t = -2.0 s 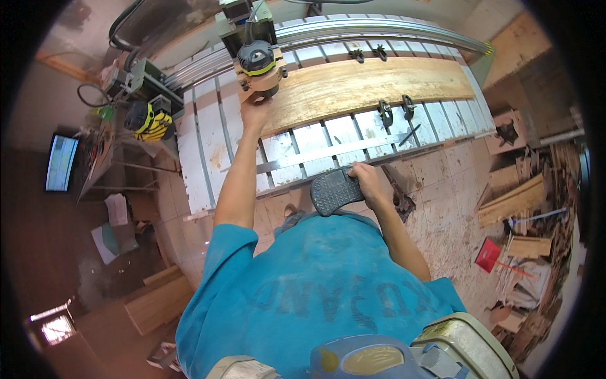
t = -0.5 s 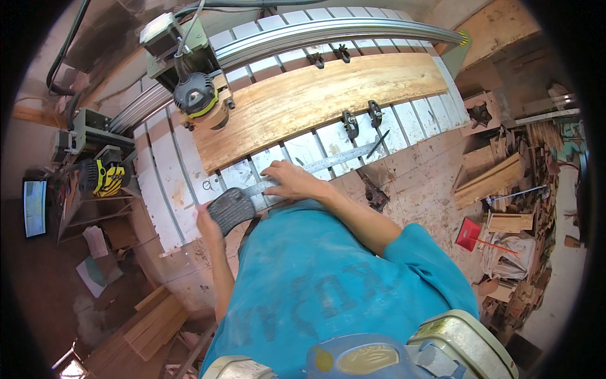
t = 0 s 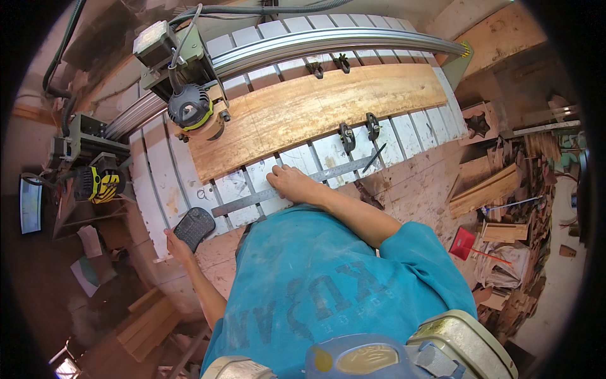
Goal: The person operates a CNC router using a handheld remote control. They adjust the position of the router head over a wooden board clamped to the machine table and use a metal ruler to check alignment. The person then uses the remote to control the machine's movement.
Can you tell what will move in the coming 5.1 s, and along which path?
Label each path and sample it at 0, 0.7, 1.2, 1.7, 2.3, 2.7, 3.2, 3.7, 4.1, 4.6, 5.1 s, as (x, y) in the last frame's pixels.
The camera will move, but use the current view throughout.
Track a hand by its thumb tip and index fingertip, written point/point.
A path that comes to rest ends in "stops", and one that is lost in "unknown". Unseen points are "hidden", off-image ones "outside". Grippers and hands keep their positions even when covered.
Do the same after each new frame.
long metal ruler: (301, 182) (291, 180) (298, 165) (294, 134) (275, 121) (274, 121) (274, 120) (275, 121) (275, 121) (281, 138) (291, 157)
left hand: (164, 230)/(177, 226) (169, 224)/(166, 225) (172, 218)/(164, 218) (195, 172)/(189, 167) (199, 157)/(193, 156) (197, 157)/(191, 155) (196, 156)/(192, 156) (196, 156)/(192, 154) (197, 157)/(192, 154) (203, 154)/(194, 149) (218, 135)/(212, 134)
right hand: (282, 193)/(274, 181) (266, 186)/(267, 180) (269, 175)/(273, 171) (276, 135)/(282, 133) (251, 125)/(258, 121) (250, 125)/(256, 121) (249, 124)/(255, 120) (250, 124)/(256, 121) (249, 124)/(256, 120) (259, 146)/(264, 141) (268, 177)/(270, 169)

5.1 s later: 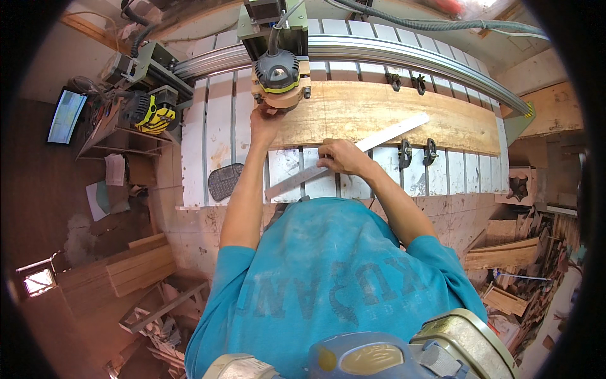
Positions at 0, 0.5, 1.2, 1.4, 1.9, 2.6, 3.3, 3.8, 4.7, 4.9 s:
black mini keyboard remote: (224, 181) (224, 181) (241, 181) (243, 179) (274, 174) (275, 172) (277, 172) stops
long metal ruler: (350, 153) (343, 164) stops
left hand: (285, 109)/(278, 106) (268, 114)/(265, 106) (236, 199)/(223, 164) (238, 198)/(223, 162) (267, 192)/(259, 151) (269, 189)/(260, 147) (271, 190)/(263, 147) (272, 192)/(263, 148) stops
right hand: (321, 165)/(325, 158) (317, 174)/(323, 168) (278, 171)/(277, 165) (275, 172)/(272, 167) (299, 166)/(291, 161) (306, 173)/(297, 161) (307, 172)/(299, 163) (307, 173)/(299, 164) (311, 173)/(304, 166) (311, 172)/(304, 166)

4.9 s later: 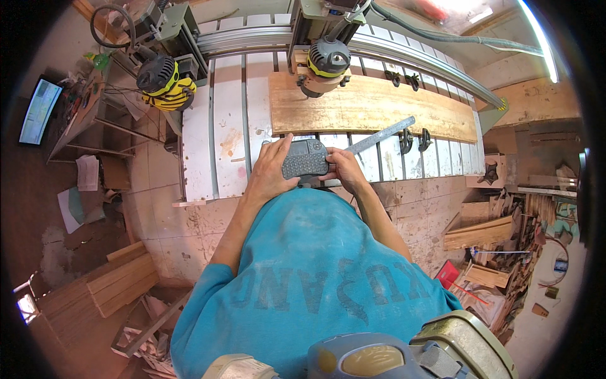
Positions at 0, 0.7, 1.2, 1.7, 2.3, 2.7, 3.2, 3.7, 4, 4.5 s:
black mini keyboard remote: (305, 159) (306, 156) (311, 160) (311, 160) (310, 158) (310, 160) (315, 161) (352, 171) (361, 176) (358, 183)
left hand: (296, 180)/(290, 134) (296, 177)/(291, 131) (298, 180)/(299, 135) (297, 178)/(298, 136) (297, 178)/(296, 135) (298, 178)/(296, 135) (306, 180)/(303, 135) (289, 99)/(288, 93) (282, 100)/(281, 95) (278, 103)/(275, 94)
right hand: (329, 157)/(318, 153) (326, 143)/(319, 148) (327, 145)/(323, 150) (327, 145)/(323, 149) (324, 149)/(318, 148) (325, 151)/(319, 150) (332, 145)/(323, 148) (377, 154)/(359, 159) (383, 158)/(368, 164) (377, 161)/(364, 172)

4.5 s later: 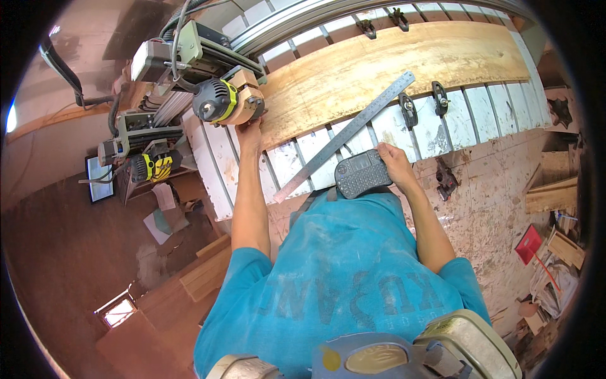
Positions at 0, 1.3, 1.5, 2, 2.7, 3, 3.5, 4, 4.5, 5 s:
black mini keyboard remote: (363, 173) (350, 157) (351, 161) (350, 162) (350, 164) (351, 164) (352, 167) (327, 194) (305, 191) (299, 192)
left hand: (260, 115)/(254, 106) (346, 182)/(323, 142) (347, 183)/(327, 145) (347, 183)/(324, 147) (349, 186)/(324, 150) (349, 186)/(325, 150) (346, 191)/(327, 151) (317, 217)/(303, 173) (291, 213)/(278, 173) (283, 213)/(269, 176)
right hand: (379, 143)/(374, 155) (369, 137)/(357, 138) (370, 146)/(359, 140) (376, 159)/(353, 140) (376, 160)/(352, 143) (378, 159)/(354, 141) (381, 165)/(361, 144) (353, 202)/(344, 176) (333, 184)/(326, 172) (321, 177)/(319, 170)

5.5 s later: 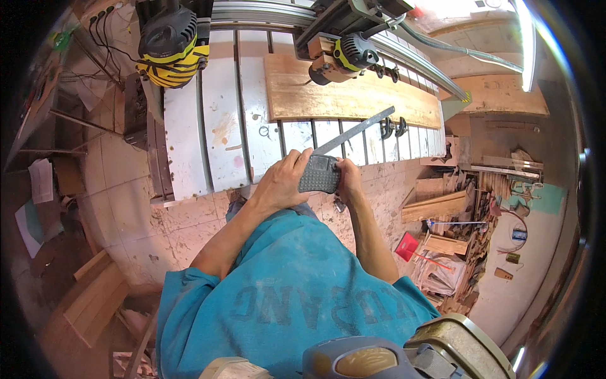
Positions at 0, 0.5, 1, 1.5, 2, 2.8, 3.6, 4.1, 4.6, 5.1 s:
black mini keyboard remote: (319, 173) (318, 172) (316, 169) (319, 172) (316, 166) (305, 164) (291, 179) (307, 160) (319, 157) (322, 163)
left hand: (305, 194)/(309, 151) (306, 192)/(308, 149) (302, 189)/(303, 145) (306, 192)/(306, 148) (303, 188)/(301, 142) (295, 188)/(286, 141) (289, 202)/(269, 162) (308, 182)/(286, 145) (320, 179)/(302, 142) (321, 184)/(304, 147)
right hand: (337, 162)/(328, 161) (337, 166)/(327, 161) (334, 163)/(324, 158) (338, 165)/(327, 160) (343, 171)/(328, 159) (338, 150)/(328, 146) (302, 83)/(297, 75) (322, 133)/(310, 131) (337, 142)/(324, 138) (319, 97)/(311, 88)

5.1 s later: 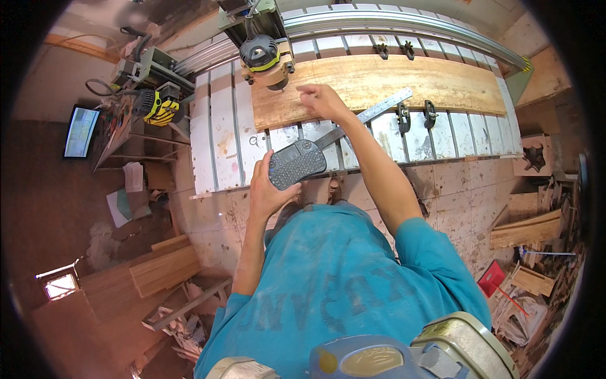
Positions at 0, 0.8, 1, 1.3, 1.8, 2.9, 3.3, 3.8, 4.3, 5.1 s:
black mini keyboard remote: (297, 164) (286, 170) (283, 166) (282, 156) (295, 152) (302, 158) (321, 169) (374, 158) (408, 148) (403, 153)
left hand: (298, 185)/(272, 150) (289, 191)/(261, 161) (286, 187)/(259, 157) (284, 177)/(259, 146) (291, 173)/(270, 137) (298, 181)/(277, 143) (317, 192)/(299, 150) (314, 178)/(304, 157) (274, 129)/(270, 122) (274, 93)/(270, 91)
right hand: (303, 100)/(298, 93) (278, 80)/(280, 77) (281, 82)/(283, 78) (301, 113)/(299, 114) (307, 135)/(306, 136) (313, 137)/(313, 141) (343, 148)/(331, 151) (400, 150)/(389, 148) (430, 138)/(425, 141) (433, 137)/(423, 146)

